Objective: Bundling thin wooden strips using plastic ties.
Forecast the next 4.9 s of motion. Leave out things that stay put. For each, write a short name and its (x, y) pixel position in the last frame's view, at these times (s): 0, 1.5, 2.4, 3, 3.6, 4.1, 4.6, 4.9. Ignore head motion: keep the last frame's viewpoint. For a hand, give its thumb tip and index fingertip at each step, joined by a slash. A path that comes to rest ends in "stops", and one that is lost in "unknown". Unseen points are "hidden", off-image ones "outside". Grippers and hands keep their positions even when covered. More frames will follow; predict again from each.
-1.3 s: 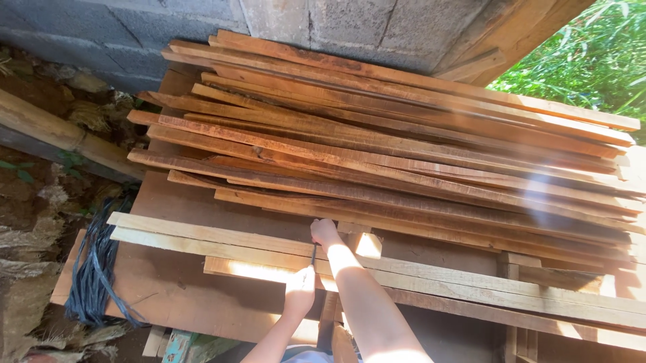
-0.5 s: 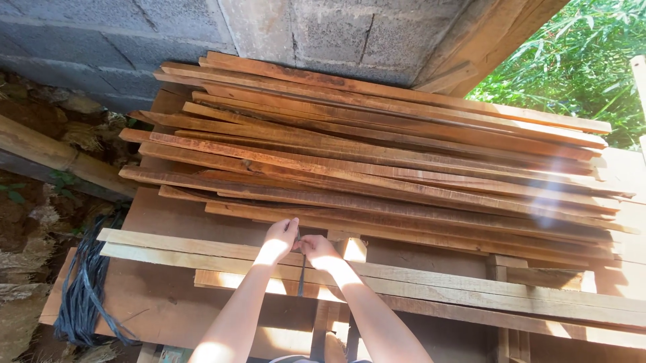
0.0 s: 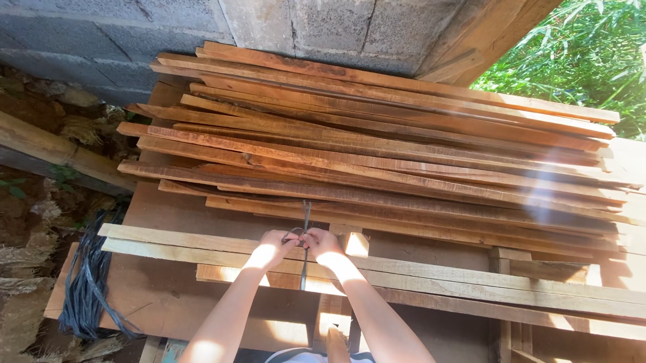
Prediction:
black plastic tie: (305, 247) (304, 248) (306, 251) (305, 251) (307, 256) (307, 256) (307, 258) (305, 261)
right hand: (305, 238)/(303, 243) (310, 245)/(300, 241) (311, 244)/(310, 244) (302, 249)/(309, 250) (312, 246)/(312, 244) (314, 251)/(318, 251) (318, 268)/(320, 266) (303, 261)/(307, 250)

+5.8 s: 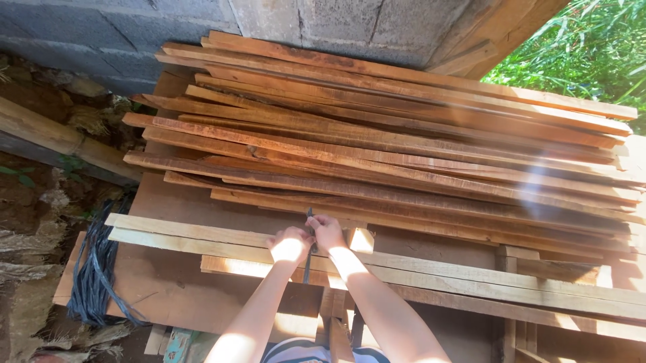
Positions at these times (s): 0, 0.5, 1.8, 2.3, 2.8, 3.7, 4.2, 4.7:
left hand: (314, 237)/(309, 237) (314, 230)/(308, 229) (306, 285)/(302, 238) (285, 285)/(301, 240) (300, 292)/(285, 282) (277, 264)/(295, 260) (277, 268)/(286, 264) (290, 279)/(294, 279)
right hand: (310, 217)/(306, 221) (311, 248)/(314, 238) (305, 280)/(317, 235) (320, 277)/(312, 241) (298, 270)/(307, 252) (288, 257)/(316, 250) (286, 256)/(311, 259) (298, 260)/(303, 240)

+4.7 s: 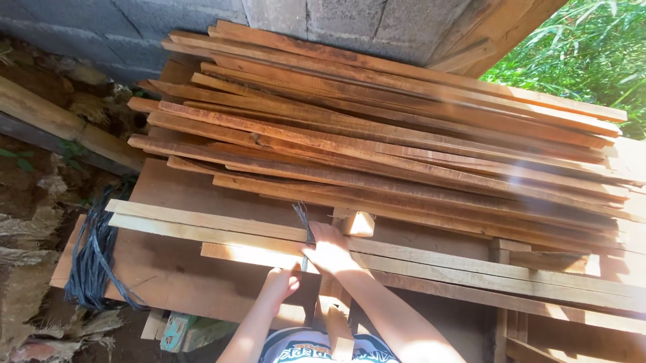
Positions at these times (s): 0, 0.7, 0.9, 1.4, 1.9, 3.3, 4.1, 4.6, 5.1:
left hand: (292, 268)/(296, 268) (315, 280)/(326, 236) (315, 277)/(325, 233) (321, 303)/(322, 267) (323, 298)/(318, 263) (241, 289)/(237, 253) (118, 288)/(123, 280) (75, 280)/(65, 272) (75, 281)/(74, 278)
right hand: (301, 247)/(307, 228) (372, 273)/(371, 242) (370, 272)/(371, 242) (369, 273)/(372, 242) (354, 293)/(358, 260) (259, 272)/(272, 234) (136, 294)/(133, 284) (112, 272)/(114, 272) (97, 267)/(111, 257)

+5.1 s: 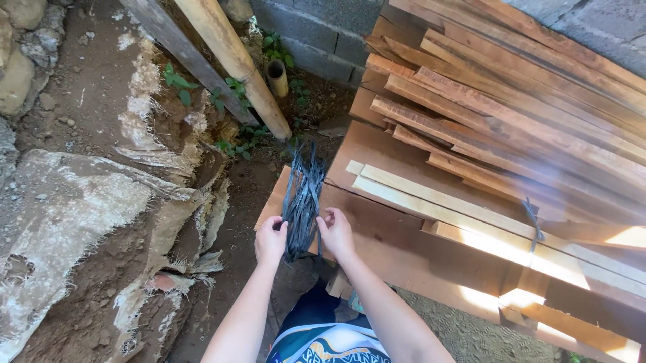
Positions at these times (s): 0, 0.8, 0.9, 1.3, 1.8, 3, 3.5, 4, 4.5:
black plastic tie: hidden hidden hidden (313, 207) (317, 225) (382, 243) (466, 252) (536, 291) outside
left hand: (286, 226)/(282, 224) (291, 224)/(300, 222) (290, 224)/(299, 221) (301, 228)/(295, 221) (304, 226)/(294, 221) (324, 241)/(316, 233) (357, 242)/(338, 231) (427, 260)/(417, 241) (491, 298)/(487, 280)
right hand: (319, 219)/(326, 212) (296, 212)/(307, 213) (303, 213)/(307, 214) (312, 221)/(311, 218) (318, 227)/(312, 232) (382, 247)/(375, 250) (457, 239)/(448, 241) (533, 267)/(521, 263) outside

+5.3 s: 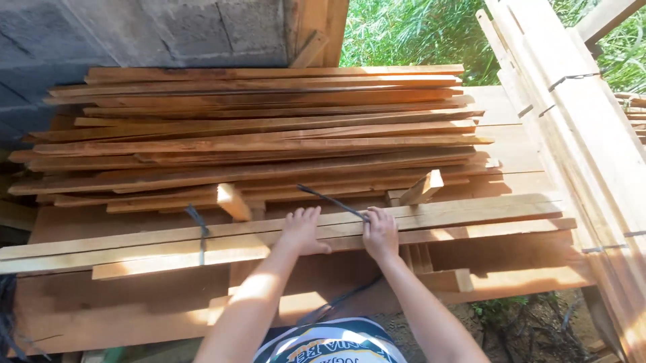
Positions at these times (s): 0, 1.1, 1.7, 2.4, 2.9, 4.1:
black plastic tie: (371, 230) (394, 233) (394, 226) (395, 235) (400, 249) (377, 265)
left hand: (329, 251)/(318, 208) (381, 216)/(360, 212) (386, 221)/(363, 218) (361, 248)/(367, 208) (367, 223)/(355, 208) (348, 210)/(339, 214)
right hand: (368, 223)/(364, 217) (402, 231)/(384, 242) (391, 219)/(381, 233) (390, 215)/(381, 231) (399, 249)/(391, 248) (379, 250)/(375, 250)

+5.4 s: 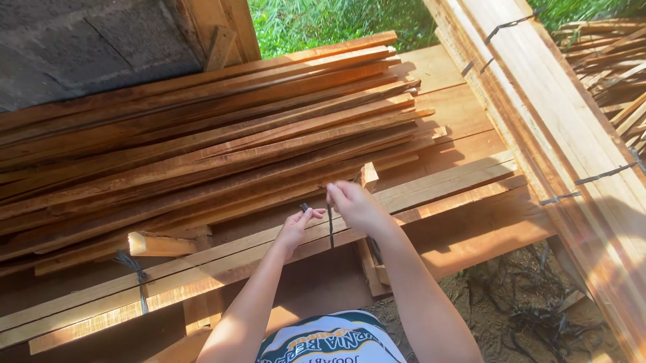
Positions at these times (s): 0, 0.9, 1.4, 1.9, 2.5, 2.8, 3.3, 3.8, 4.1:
black plastic tie: (330, 222) (325, 191) (311, 188) (312, 199) stops
left hand: (309, 210)/(322, 217) (316, 186)/(323, 193) (309, 187)/(314, 183) (308, 198)/(317, 206) (313, 199)/(321, 199) (315, 197)/(322, 201) (321, 206)/(323, 206) (322, 205)/(324, 206) (318, 210)/(320, 208)
right hand: (332, 187)/(332, 206) (331, 209)/(325, 204) (319, 206)/(318, 214) (321, 202)/(318, 209) (326, 198)/(320, 204) (324, 200)/(319, 205) (327, 199)/(324, 204) (331, 199)/(325, 205) (323, 211)/(323, 199)

